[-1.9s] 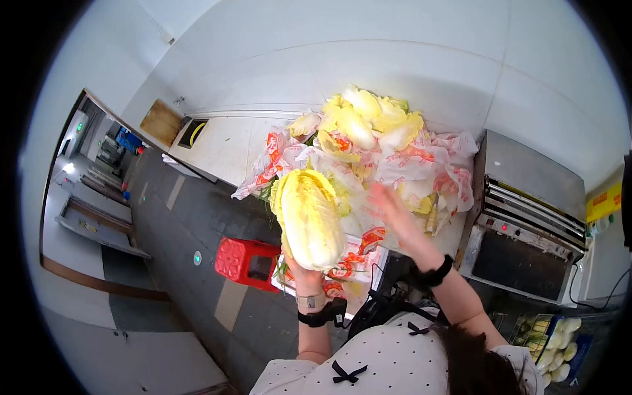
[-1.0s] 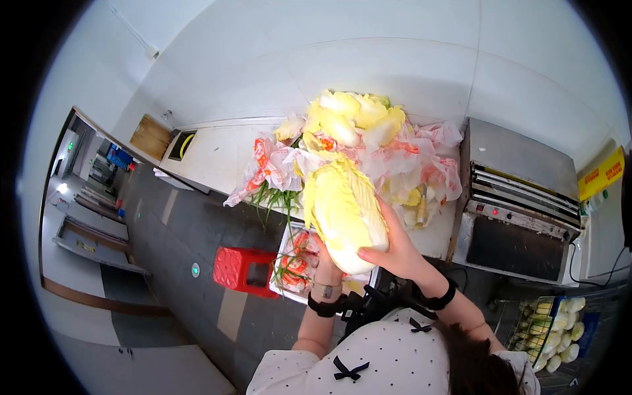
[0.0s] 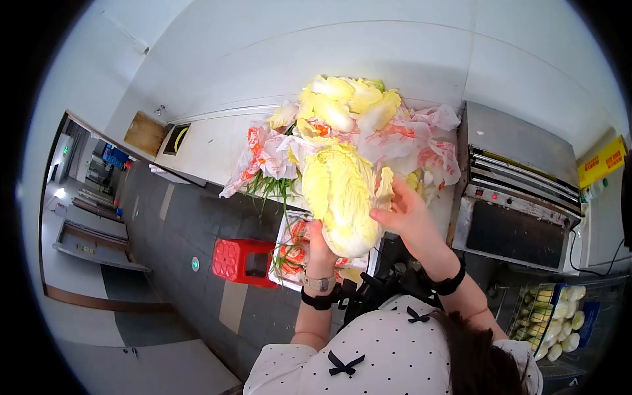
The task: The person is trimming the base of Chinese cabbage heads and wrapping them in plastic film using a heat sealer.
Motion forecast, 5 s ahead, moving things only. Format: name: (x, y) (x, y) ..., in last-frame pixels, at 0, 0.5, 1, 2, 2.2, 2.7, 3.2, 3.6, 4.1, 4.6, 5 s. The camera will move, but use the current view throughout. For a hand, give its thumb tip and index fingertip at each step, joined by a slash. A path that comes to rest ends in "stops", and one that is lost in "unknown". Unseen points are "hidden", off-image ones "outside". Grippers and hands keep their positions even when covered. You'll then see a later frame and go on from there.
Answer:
Chinese cabbage head: (342, 199) (344, 184) (343, 190) (290, 175) (261, 185) (288, 214) (312, 213) (328, 222) (329, 224) (340, 230) (338, 226)
yellow-white cabbage leaf: hidden hidden hidden (368, 238) (411, 274) (322, 101) (335, 105) stops
left hand: (311, 215)/(332, 192) (307, 201)/(325, 188) (306, 216)/(336, 185) (272, 192)/(291, 170) (254, 202)/(267, 181) (260, 225)/(283, 199) (275, 221)/(304, 194) (292, 236)/(322, 210) (299, 238)/(321, 214) (307, 242)/(327, 221) (309, 243)/(328, 219)
right hand: (369, 211)/(380, 175) (351, 220)/(375, 175) (376, 212)/(392, 162) (382, 258)/(375, 255) (391, 265)/(395, 251) (315, 114)/(325, 83) (322, 186)/(309, 163) (335, 189)/(323, 174) (355, 187)/(347, 184) (344, 200)/(338, 194) (353, 197)/(349, 193)

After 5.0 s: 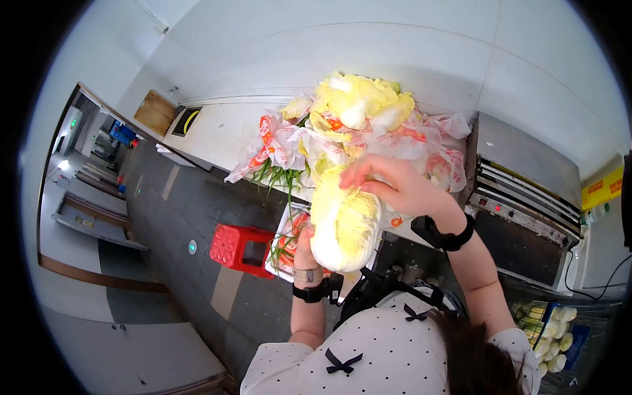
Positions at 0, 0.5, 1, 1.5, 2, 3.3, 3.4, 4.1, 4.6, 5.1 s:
Chinese cabbage head: (344, 219) (326, 201) (280, 188) (277, 215) (306, 205) (305, 185) (306, 187) (277, 190) (290, 213) (306, 216)
yellow-white cabbage leaf: (357, 225) (378, 223) (369, 282) (322, 101) (343, 106) (343, 106) (343, 106) (343, 106) hidden hidden
yellow-white cabbage leaf: hidden hidden hidden hidden (323, 206) (325, 293) (324, 296) (335, 253) (340, 109) (340, 109)
left hand: (314, 233)/(335, 212) (292, 210)/(321, 189) (264, 205)/(281, 182) (267, 243)/(274, 218) (288, 227)/(299, 207) (279, 207)/(298, 184) (282, 208)/(299, 186) (256, 203)/(281, 181) (266, 231)/(281, 209) (281, 238)/(298, 211)
right hand: (365, 189)/(361, 185) (390, 222)/(383, 184) (387, 290)/(378, 277) (355, 97)/(371, 81) (316, 179)/(311, 157) (339, 322)/(313, 324) (338, 327)/(311, 327) (335, 270)/(324, 230) (287, 175)/(278, 151) (310, 204)/(305, 174)

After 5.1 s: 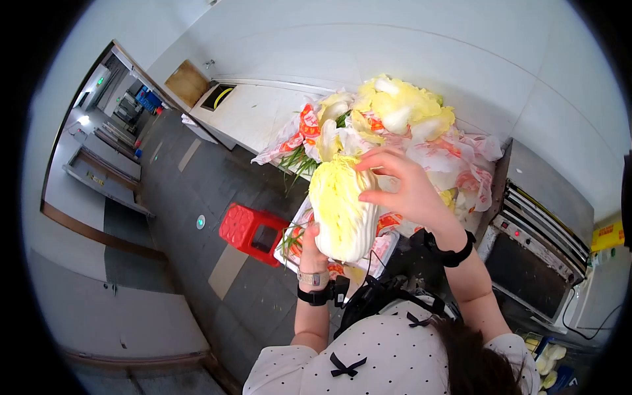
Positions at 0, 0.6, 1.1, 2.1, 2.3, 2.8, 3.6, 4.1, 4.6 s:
Chinese cabbage head: (344, 207) (357, 223) (340, 207) (305, 196) (282, 201) (296, 211) (335, 206) (335, 204) (327, 208)
yellow-white cabbage leaf: (353, 205) (365, 218) (388, 249) (365, 241) (374, 264) (374, 149) (402, 111) stops
left hand: (316, 225)/(335, 201) (327, 239)/(342, 210) (312, 219)/(332, 198) (286, 206)/(305, 186) (270, 215)/(281, 196) (266, 226)/(302, 195) (305, 230)/(324, 196) (317, 233)/(332, 201) (294, 226)/(319, 193)
right hand: (364, 193)/(364, 162) (382, 182)/(377, 178) (417, 254)/(427, 235) (387, 289)/(368, 278) (390, 300)/(376, 287) (387, 124)/(387, 107) (352, 225)/(364, 191) (380, 206)/(379, 177) (429, 167)/(425, 149)

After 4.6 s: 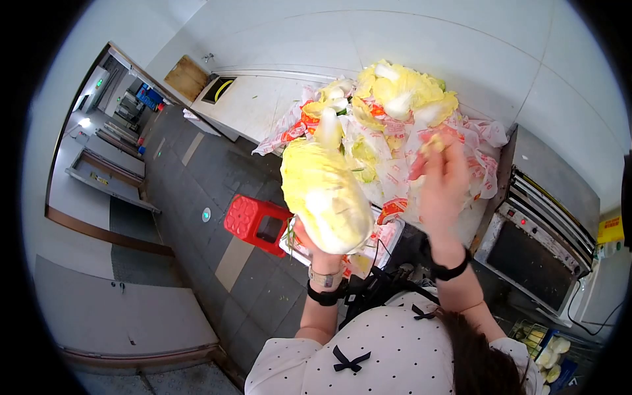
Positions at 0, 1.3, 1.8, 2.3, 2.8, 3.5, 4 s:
Chinese cabbage head: (326, 197) (329, 193) (333, 197) (344, 197) (334, 202) (314, 194) (324, 191)
left hand: (292, 215)/(317, 181) (300, 215)/(321, 185) (294, 210)/(320, 180) (309, 207)/(329, 184) (300, 209)/(343, 186) (297, 201)/(331, 182) (296, 202)/(319, 179)
right hand: (429, 151)/(425, 132) (355, 213)/(360, 197) (372, 188)/(383, 172) (370, 190)/(366, 178) (449, 113)/(450, 103) (372, 148)/(368, 133) (337, 234)/(336, 215)

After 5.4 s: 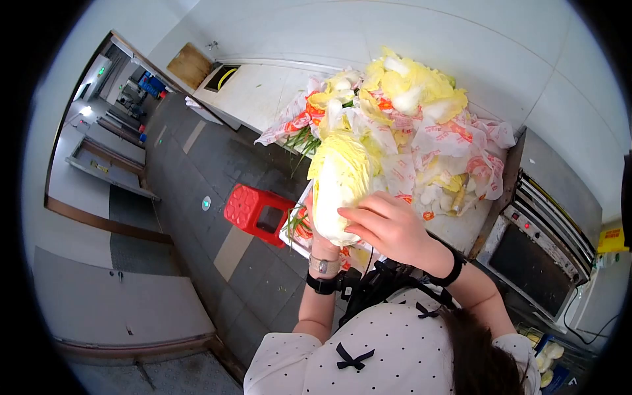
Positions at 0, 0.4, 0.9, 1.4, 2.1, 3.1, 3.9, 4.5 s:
Chinese cabbage head: (341, 188) (345, 190) (322, 192) (328, 199) (412, 186) (472, 192) (375, 183) (379, 178)
left hand: (304, 193)/(333, 170) (314, 195)/(349, 178) (320, 197)/(352, 182) (302, 208)/(337, 184) (340, 191)/(361, 169) (391, 227)/(396, 194) (328, 192)/(369, 171) (342, 181)/(389, 175)
right hand: (353, 229)/(346, 213) (366, 217)/(368, 212) (416, 129)/(416, 100) (372, 229)/(376, 173) (444, 203)/(403, 183) (489, 194)/(443, 170) (434, 164)/(420, 146) (407, 123)/(392, 127)

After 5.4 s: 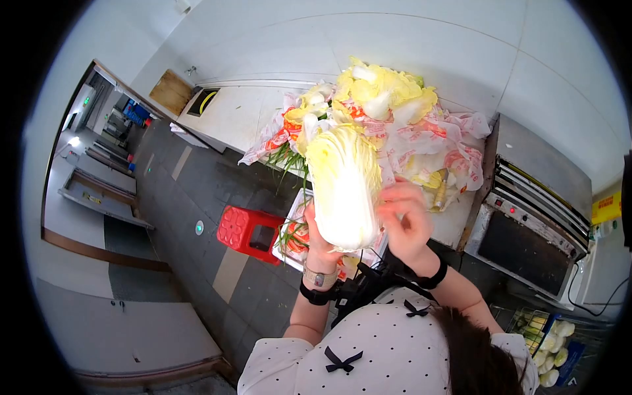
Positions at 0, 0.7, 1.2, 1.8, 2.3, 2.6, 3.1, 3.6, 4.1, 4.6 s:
Chinese cabbage head: (345, 188) (339, 181) (322, 176) (329, 178) (342, 182) (351, 177) (343, 179) (343, 183) (341, 184) (336, 178)
left hand: (305, 196)/(341, 179) (315, 197)/(329, 180) (318, 197)/(311, 177) (325, 205)/(316, 182) (336, 203)/(330, 185) (355, 201)/(342, 178) (351, 205)/(332, 182) (343, 206)/(329, 184) (349, 212)/(327, 187) (352, 211)/(319, 185)
right hand: (376, 214)/(379, 206) (376, 235)/(384, 233) (381, 225)/(385, 217) (367, 202)/(375, 195) (416, 192)/(416, 186) (371, 188)/(375, 174) (366, 189)/(371, 183) (393, 187)/(389, 175) (352, 196)/(368, 187) (359, 192)/(367, 184)

